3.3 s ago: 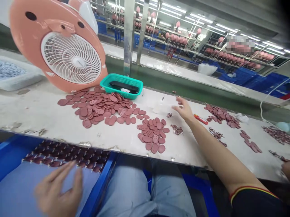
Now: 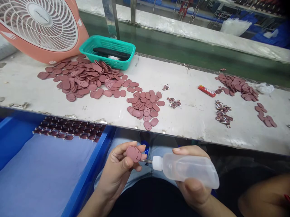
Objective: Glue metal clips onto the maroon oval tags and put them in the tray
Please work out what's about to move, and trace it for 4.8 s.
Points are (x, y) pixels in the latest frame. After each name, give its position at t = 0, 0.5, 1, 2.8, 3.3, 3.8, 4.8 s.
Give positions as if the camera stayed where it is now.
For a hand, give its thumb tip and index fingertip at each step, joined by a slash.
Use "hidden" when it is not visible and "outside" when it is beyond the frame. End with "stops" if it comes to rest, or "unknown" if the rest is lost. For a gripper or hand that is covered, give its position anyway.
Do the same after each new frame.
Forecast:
translucent glue bottle: (187, 168) (183, 167) (184, 167) (158, 66) (154, 73) stops
maroon oval tag: (133, 154) (133, 154) (132, 154) hidden hidden (119, 145) (127, 158)
small metal clip: (165, 87) (165, 87) (165, 87) (165, 87) (165, 87) (166, 79) (133, 152)
right hand: (190, 180)/(179, 151) (185, 175)/(176, 151) (182, 175)/(173, 150) (150, 73)/(152, 66) (176, 84)/(173, 84) (165, 79)/(164, 82) (133, 162)/(132, 156)

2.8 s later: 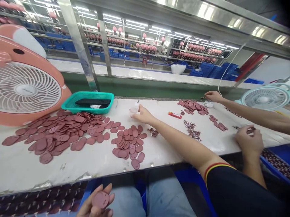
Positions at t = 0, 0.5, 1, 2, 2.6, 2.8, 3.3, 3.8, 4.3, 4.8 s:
translucent glue bottle: (135, 109) (133, 115) stops
maroon oval tag: hidden hidden (110, 203) (120, 216) outside outside outside outside outside outside
small metal clip: (145, 121) (145, 121) (144, 116) (125, 206) (125, 212) outside outside outside outside outside
right hand: (130, 114)/(131, 109) (152, 118)/(150, 119) (143, 117)/(143, 118) outside/(125, 211) outside outside outside outside outside outside

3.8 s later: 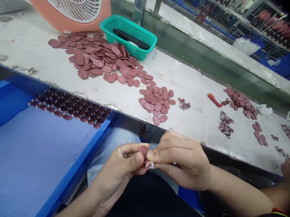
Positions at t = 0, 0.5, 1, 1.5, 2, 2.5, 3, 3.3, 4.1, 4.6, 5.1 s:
maroon oval tag: (143, 153) (142, 149) (138, 147) (135, 146) (123, 130) (105, 130) (68, 123) (71, 123) hidden hidden (72, 120)
small metal clip: (150, 165) (145, 158) (141, 151) (136, 149) (118, 125) (82, 144) hidden hidden hidden hidden hidden
left hand: (147, 154)/(147, 150) (145, 149)/(145, 145) (138, 147)/(139, 146) (131, 146)/(135, 144) (110, 135)/(118, 132) (105, 143)/(96, 142) (68, 123)/(66, 125) (72, 122)/(68, 122) (74, 115)/(69, 113) (74, 116)/(70, 113) (49, 115)/(48, 114)
right hand: (152, 164)/(148, 161) (148, 158)/(145, 155) (148, 153)/(139, 146) (142, 152)/(137, 147) (125, 132)/(124, 128) (101, 147)/(94, 141) (108, 146)/(100, 144) (125, 137)/(119, 136) (133, 134)/(129, 132) (136, 132)/(131, 130) (177, 85)/(188, 70)

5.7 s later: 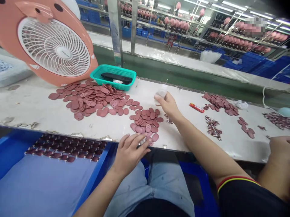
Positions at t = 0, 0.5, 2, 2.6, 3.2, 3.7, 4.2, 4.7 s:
translucent glue bottle: (161, 95) (159, 156) (168, 182) (165, 183) (166, 182) (167, 178) (172, 118) (159, 96)
maroon oval tag: (150, 142) (145, 161) (119, 177) (120, 177) (121, 178) (121, 178) (113, 172) (112, 169)
left hand: (146, 147)/(151, 141) (138, 172)/(147, 166) (114, 183)/(122, 166) (116, 184)/(123, 167) (117, 182)/(124, 167) (117, 185)/(123, 168) (115, 170)/(113, 161) (114, 168)/(111, 157)
right hand: (155, 94)/(157, 95) (147, 169)/(150, 159) (164, 197)/(152, 166) (161, 192)/(152, 167) (162, 190)/(153, 166) (161, 185)/(155, 163) (181, 119)/(168, 112) (165, 101)/(165, 98)

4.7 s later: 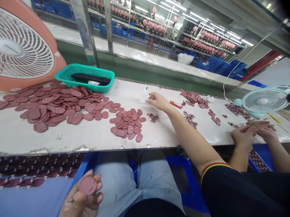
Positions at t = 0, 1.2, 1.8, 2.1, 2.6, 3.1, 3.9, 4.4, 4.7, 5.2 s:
maroon oval tag: (88, 185) (106, 189) (104, 191) (102, 196) (101, 201) (100, 200) (98, 203) (94, 203) (80, 186) (53, 189)
small metal clip: hidden (115, 179) (114, 186) (115, 196) (117, 203) (115, 197) (111, 193) (107, 196) (96, 182) (57, 189)
left hand: (88, 184)/(87, 171) (105, 185)/(112, 179) (103, 187)/(111, 181) (103, 197)/(111, 186) (103, 202)/(112, 189) (104, 197)/(111, 186) (97, 201)/(106, 190) (96, 199)/(106, 187) (80, 198)/(84, 190) (45, 197)/(46, 199)
right hand: (146, 102)/(147, 98) (114, 185)/(111, 181) (115, 190)/(110, 188) (113, 199)/(110, 200) (114, 206)/(109, 208) (112, 202)/(108, 206) (109, 211)/(99, 194) (103, 204)/(98, 204) (94, 189)/(90, 185) outside/(59, 213)

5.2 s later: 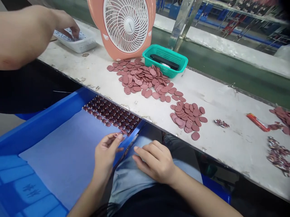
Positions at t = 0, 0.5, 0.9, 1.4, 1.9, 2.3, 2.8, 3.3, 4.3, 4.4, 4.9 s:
translucent glue bottle: (206, 92) (206, 92) (206, 92) (206, 92) (234, 91) (206, 140) (197, 152) (198, 163) (274, 213) (270, 209) (260, 205)
maroon oval tag: (125, 132) (110, 128) (111, 128) (113, 127) stops
small metal clip: (122, 132) (106, 127) (107, 126) (109, 126) (112, 125) stops
maroon oval tag: hidden hidden hidden hidden (177, 128) (179, 141) (178, 163) (184, 171) (185, 167) stops
left hand: (122, 134)/(119, 135) (112, 127)/(109, 127) (113, 126)/(109, 126) (123, 120)/(121, 115) (175, 134)/(182, 131) (180, 139)/(176, 136) (178, 160)/(176, 160) (188, 178)/(186, 169) (188, 170)/(182, 156) stops
right hand: (137, 156)/(136, 150) (161, 147)/(159, 143) (165, 145)/(162, 141) (222, 100)/(233, 90) (224, 94)/(223, 93) (190, 146)/(193, 139) (192, 156)/(185, 143) (187, 172)/(183, 151) outside/(242, 181) outside/(241, 179) (260, 215)/(236, 178)

